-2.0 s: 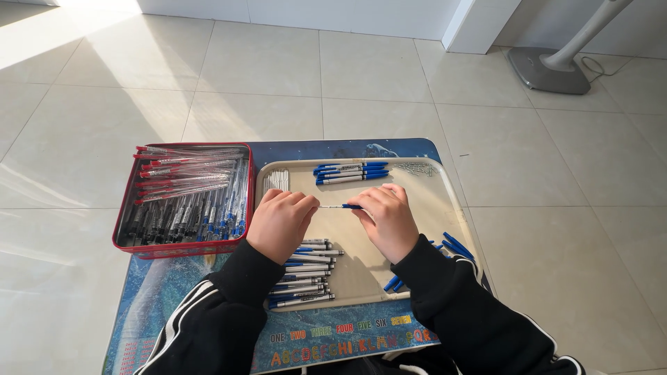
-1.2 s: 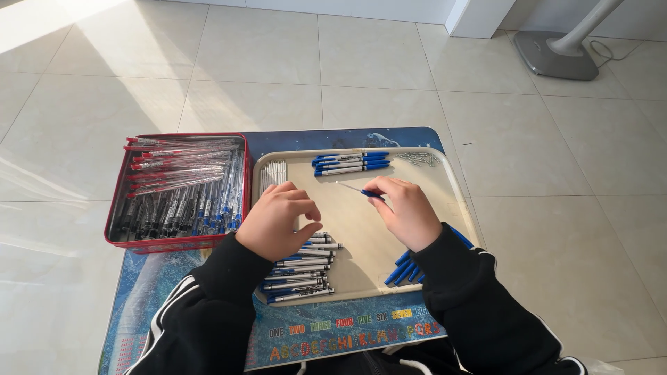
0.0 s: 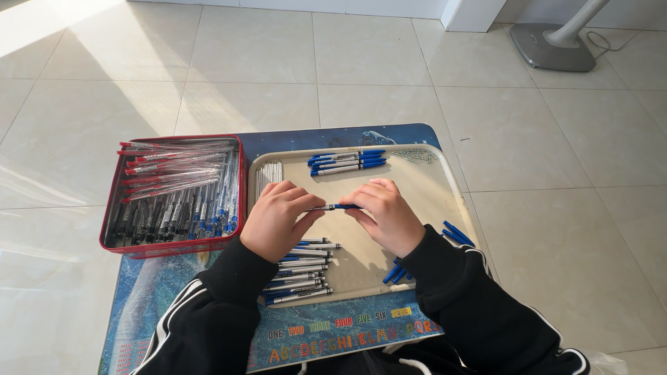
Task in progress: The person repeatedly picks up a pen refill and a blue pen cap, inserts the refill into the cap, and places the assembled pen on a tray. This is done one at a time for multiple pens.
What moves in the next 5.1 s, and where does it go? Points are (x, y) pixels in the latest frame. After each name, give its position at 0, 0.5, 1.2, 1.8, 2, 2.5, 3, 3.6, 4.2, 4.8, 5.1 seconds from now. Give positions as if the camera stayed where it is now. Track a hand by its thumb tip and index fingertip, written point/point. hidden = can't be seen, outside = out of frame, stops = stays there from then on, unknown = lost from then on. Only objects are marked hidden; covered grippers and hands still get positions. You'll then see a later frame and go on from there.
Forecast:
blue pen cap: (349, 206) (354, 205) (350, 206) (350, 206) (349, 207) (348, 206) (346, 209) (353, 205) (334, 225) (333, 226) (353, 219)
white pen barrel with blue clip: (314, 208) (318, 211) (318, 211) (318, 210) (319, 211) (318, 209) (322, 212) (308, 195) (294, 204) (294, 205) (309, 211)
left hand: (321, 210)/(322, 208) (323, 210)/(327, 209) (316, 209)/(329, 207) (321, 212)/(326, 209) (321, 210)/(325, 209) (319, 210)/(325, 208) (320, 211)/(325, 210) (311, 193)/(302, 173) (259, 177)/(316, 217) (259, 178)/(322, 213) (287, 187)/(326, 211)
right hand: (346, 211)/(339, 206) (346, 209)/(340, 198) (340, 211)/(338, 200) (340, 210)/(337, 205) (335, 217)/(333, 201) (335, 214)/(332, 200) (337, 209)/(336, 211) (349, 195)/(341, 216) (334, 222)/(326, 233) (333, 223)/(325, 231) (335, 220)/(326, 216)

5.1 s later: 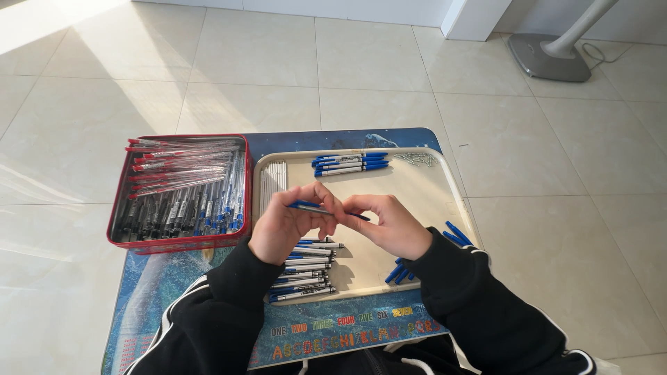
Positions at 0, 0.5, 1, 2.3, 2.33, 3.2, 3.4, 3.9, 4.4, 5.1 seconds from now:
blue pen cap: (357, 217) hidden hidden hidden hidden (378, 175) stops
white pen barrel with blue clip: (314, 208) (340, 161) hidden hidden hidden (340, 175) stops
thin white pen refill: hidden hidden hidden hidden hidden (333, 185) (333, 186) (341, 201) (343, 205) (346, 205)
left hand: (294, 184)/(332, 209) (241, 163)/(279, 167) (240, 163)/(277, 168) (318, 197)/(322, 187) (322, 198)/(322, 192) (318, 199)/(325, 192) (319, 199)/(325, 192) (320, 205)/(331, 201) stops
right hand: (339, 218)/(331, 214) (363, 161)/(357, 158) (327, 173)/(324, 171) (326, 191)/(325, 191) (328, 193)/(327, 191) (438, 160)/(435, 159) (439, 160)/(440, 160) (372, 205)/(364, 202) (366, 206)/(357, 205) (414, 228)/(403, 226)

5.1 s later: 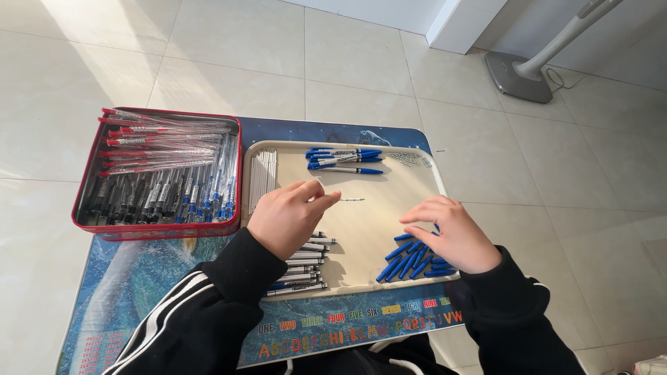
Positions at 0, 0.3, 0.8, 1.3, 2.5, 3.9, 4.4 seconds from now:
thin white pen refill: (345, 200) (343, 200) (330, 195) (332, 195) (331, 205) hidden hidden
blue pen cap: (406, 236) (404, 226) (361, 194) (360, 195) (359, 201) (360, 207) (356, 204)
white pen barrel with blue clip: hidden hidden hidden hidden (306, 226) (326, 209) (323, 207)
left hand: (320, 201)/(333, 199) (318, 202)/(333, 198) (306, 199)/(319, 194) (304, 200)/(318, 194) (316, 229)/(311, 225) (332, 208)/(337, 207) (330, 206)/(332, 204)
right hand: (410, 228)/(399, 225) (404, 229)/(400, 226) (358, 197)/(349, 191) (359, 198)/(350, 192) (361, 205)/(351, 201) (349, 207)/(346, 207) (350, 207)/(347, 205)

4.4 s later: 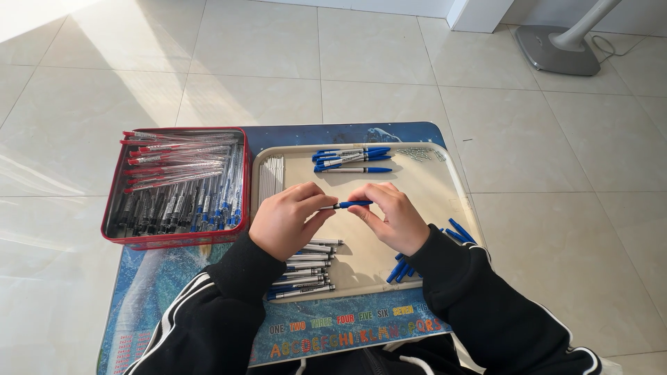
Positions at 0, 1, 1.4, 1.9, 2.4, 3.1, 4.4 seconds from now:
white pen barrel with blue clip: (324, 208) (326, 211) (330, 211) (322, 207) (312, 202) (310, 204) (337, 163)
left hand: (330, 207)/(333, 205) (332, 209)/(332, 209) (333, 210)/(333, 211) (333, 208)/(333, 213) (271, 179)/(339, 199) (265, 179)/(334, 201) (242, 156)/(275, 165)
right hand: (351, 207)/(348, 206) (346, 212)/(341, 204) (347, 213)/(341, 208) (350, 210)/(347, 218) (350, 213)/(345, 205) (348, 214)/(342, 204) (357, 171)/(359, 173)

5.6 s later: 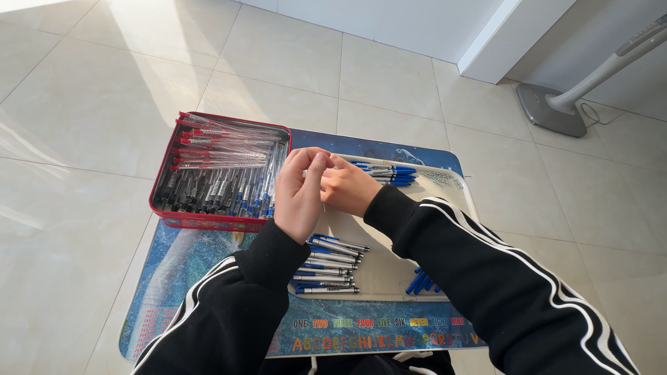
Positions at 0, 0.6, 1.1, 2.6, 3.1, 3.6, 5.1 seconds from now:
thin white pen refill: hidden hidden (370, 170) (387, 206) (391, 207) (389, 219) (368, 197)
left hand: (317, 154)/(330, 168) (340, 172)/(344, 171) (346, 183)/(351, 183) (368, 203)/(370, 203) (369, 204)/(371, 205) (376, 217)/(376, 219) (350, 198)/(356, 197)
right hand: (324, 181)/(322, 189) (345, 176)/(347, 174) (452, 158)/(449, 154) (422, 208)/(415, 204) (419, 212)/(410, 206) (402, 223)/(395, 217) (399, 205)/(391, 199)

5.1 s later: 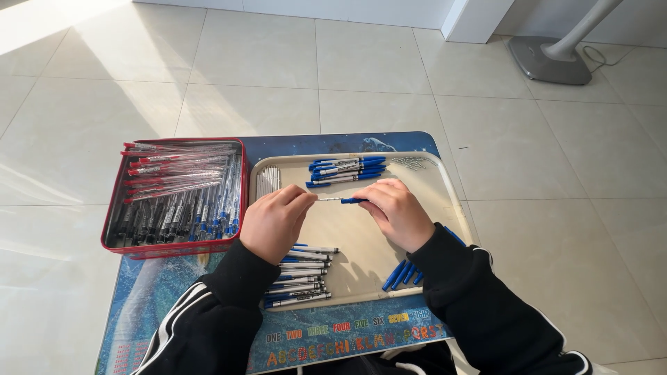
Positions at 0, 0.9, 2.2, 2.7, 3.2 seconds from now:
blue pen cap: (354, 200) (345, 212) (361, 197) (360, 197) (347, 210)
white pen barrel with blue clip: hidden hidden (308, 195) (308, 199) (316, 213)
left hand: (308, 204)/(314, 201) (335, 214)/(348, 186) (303, 199)/(307, 195) (303, 203)/(307, 198) (322, 215)/(327, 211)
right hand: (361, 202)/(352, 197) (353, 216)/(341, 210) (371, 202)/(357, 195) (371, 201)/(356, 195) (352, 212)/(340, 207)

